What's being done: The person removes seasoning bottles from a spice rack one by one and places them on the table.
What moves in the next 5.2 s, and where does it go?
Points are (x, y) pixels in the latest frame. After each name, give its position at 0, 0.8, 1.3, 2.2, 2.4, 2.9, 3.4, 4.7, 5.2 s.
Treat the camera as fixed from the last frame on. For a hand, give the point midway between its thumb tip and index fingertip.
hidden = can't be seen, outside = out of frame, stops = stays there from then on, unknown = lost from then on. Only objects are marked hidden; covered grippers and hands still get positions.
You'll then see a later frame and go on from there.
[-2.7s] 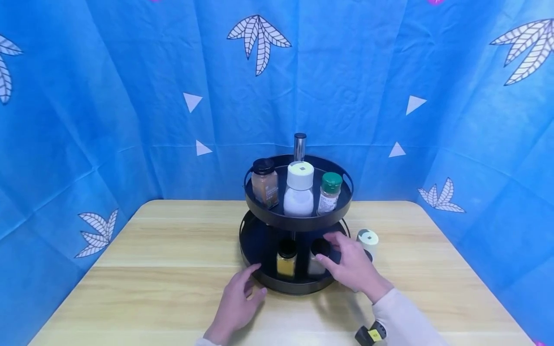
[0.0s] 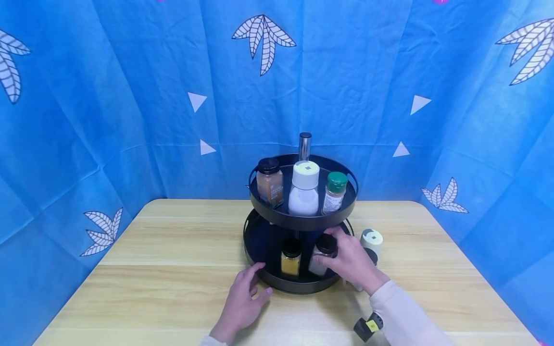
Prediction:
black-lidded jar of grey-brown spice: (323, 256) (327, 251) (333, 250) (342, 245) (345, 244) (348, 242) (352, 238) (364, 230) (373, 226)
right hand: (318, 247) (323, 242) (329, 240) (339, 234) (342, 233) (345, 231) (351, 227) (365, 217) (374, 216)

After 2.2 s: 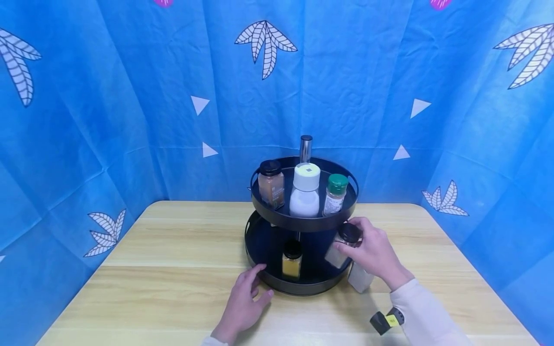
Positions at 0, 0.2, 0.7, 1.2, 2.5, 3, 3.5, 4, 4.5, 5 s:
black-lidded jar of grey-brown spice: (343, 246) (346, 245) (348, 243) (353, 240) (365, 231) (374, 228) (381, 229) (388, 230) (394, 234) (402, 238)
right hand: (340, 235) (343, 234) (346, 233) (351, 229) (365, 218) (374, 217) (383, 217) (390, 218) (395, 222) (403, 225)

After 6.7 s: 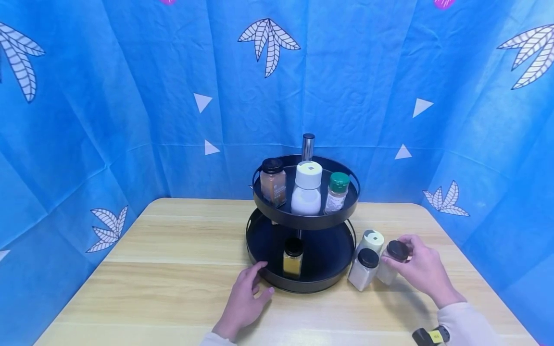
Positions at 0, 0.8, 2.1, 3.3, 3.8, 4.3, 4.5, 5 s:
right hand: (388, 250) (387, 256) (388, 254) (300, 248) (289, 253) stops

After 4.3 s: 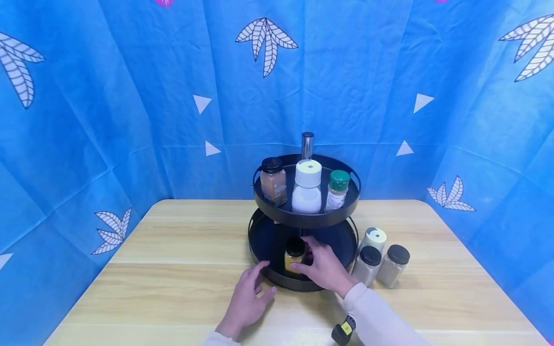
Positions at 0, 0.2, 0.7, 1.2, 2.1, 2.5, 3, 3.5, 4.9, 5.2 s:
black-lidded jar of yellow spice: (294, 256) (296, 256) (298, 255) (302, 253) (310, 253) (314, 252) (319, 251) (325, 252) (349, 258) (355, 259)
right hand: (292, 253) (292, 253) (295, 251) (300, 251) (308, 252) (311, 250) (318, 249) (323, 250) (347, 253) (354, 255)

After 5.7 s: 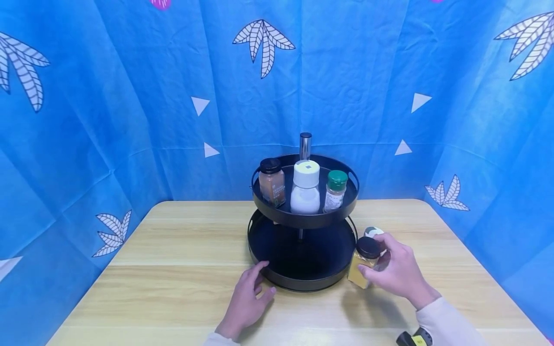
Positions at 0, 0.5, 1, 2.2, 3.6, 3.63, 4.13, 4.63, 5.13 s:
black-lidded jar of yellow spice: (364, 262) (372, 267) (380, 271) (386, 277) stops
right hand: (363, 258) (371, 263) (378, 267) (386, 276) (384, 280) (384, 280) (386, 279) (394, 265) (367, 252)

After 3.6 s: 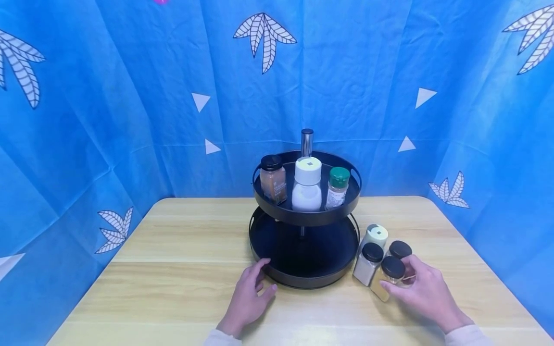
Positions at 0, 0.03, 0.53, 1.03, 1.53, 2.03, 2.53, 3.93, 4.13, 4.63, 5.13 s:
left hand: (269, 273) (269, 273) (270, 273) (270, 273) (270, 272) (270, 273) (270, 272) (269, 266) (271, 257) (268, 248) (269, 235)
right hand: (387, 278) (387, 278) (388, 278) (397, 264) (369, 251) (332, 258) (320, 271) (321, 270) (304, 281) (329, 264) (315, 279)

